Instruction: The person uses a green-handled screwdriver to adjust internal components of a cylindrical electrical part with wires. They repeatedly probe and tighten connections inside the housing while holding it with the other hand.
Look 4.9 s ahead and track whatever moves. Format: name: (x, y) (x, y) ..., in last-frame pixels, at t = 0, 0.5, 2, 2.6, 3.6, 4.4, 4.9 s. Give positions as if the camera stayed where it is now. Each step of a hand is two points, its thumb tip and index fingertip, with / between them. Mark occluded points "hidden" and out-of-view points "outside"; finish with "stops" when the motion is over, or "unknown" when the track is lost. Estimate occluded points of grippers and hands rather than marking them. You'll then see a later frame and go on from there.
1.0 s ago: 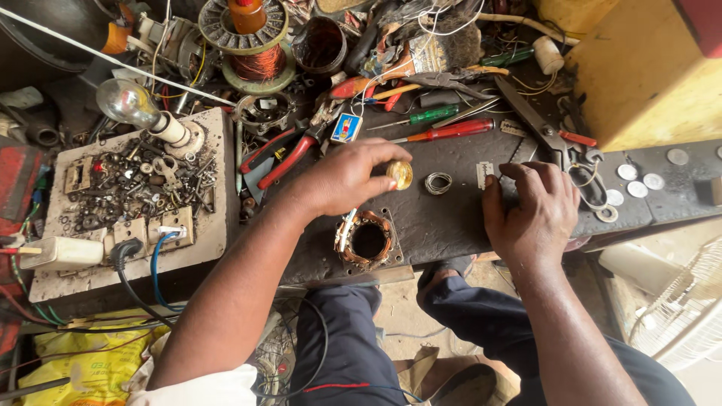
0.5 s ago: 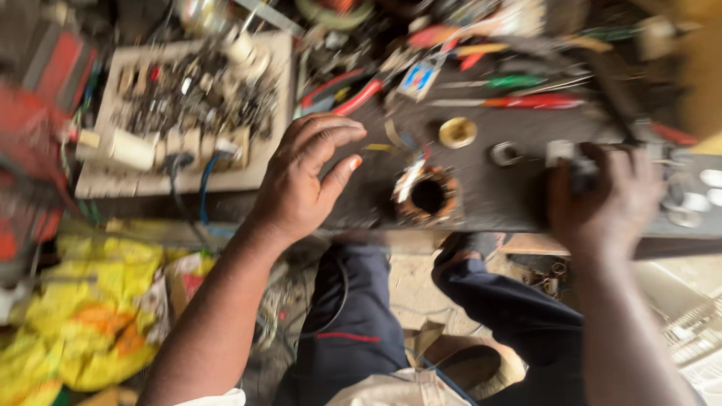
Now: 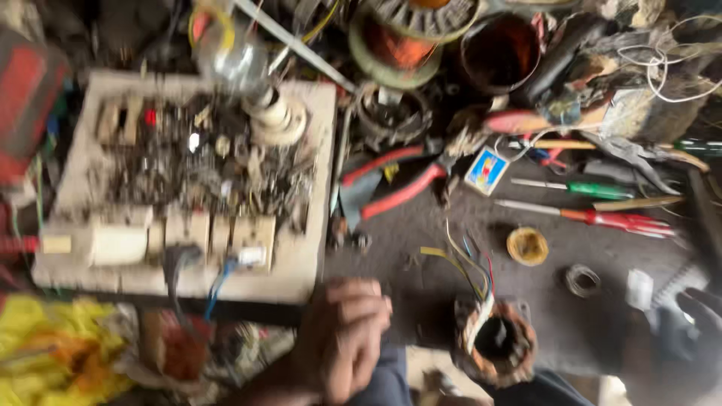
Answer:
left hand: (382, 305)/(391, 295) (375, 288)/(382, 281) (370, 205)/(365, 192) (386, 210)/(389, 201) (386, 209)/(392, 191) (388, 206)/(387, 177) (430, 236)/(411, 194)
right hand: (623, 293)/(654, 289) (640, 291)/(705, 277) (655, 254)/(712, 246) (658, 254)/(720, 243) (658, 256)/(706, 243) (657, 254)/(697, 248) (668, 256)/(710, 247)

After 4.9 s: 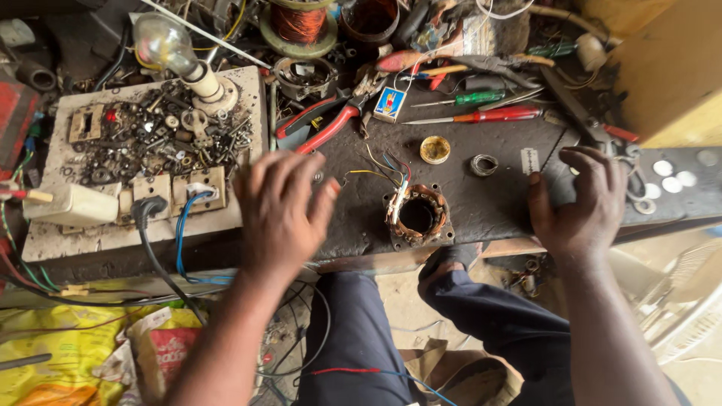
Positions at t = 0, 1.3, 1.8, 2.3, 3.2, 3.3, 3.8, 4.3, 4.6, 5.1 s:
left hand: (345, 187)/(321, 156) (387, 217)/(354, 170) (383, 213)/(353, 170) (438, 250)/(429, 228) (424, 234)/(421, 225) (424, 234)/(424, 225) (422, 244)/(430, 234) (425, 247)/(433, 240) stops
right hand: (544, 175)/(566, 158) (541, 180)/(560, 169) (540, 177)/(560, 166) (539, 180)/(561, 167) (533, 180)/(552, 171) stops

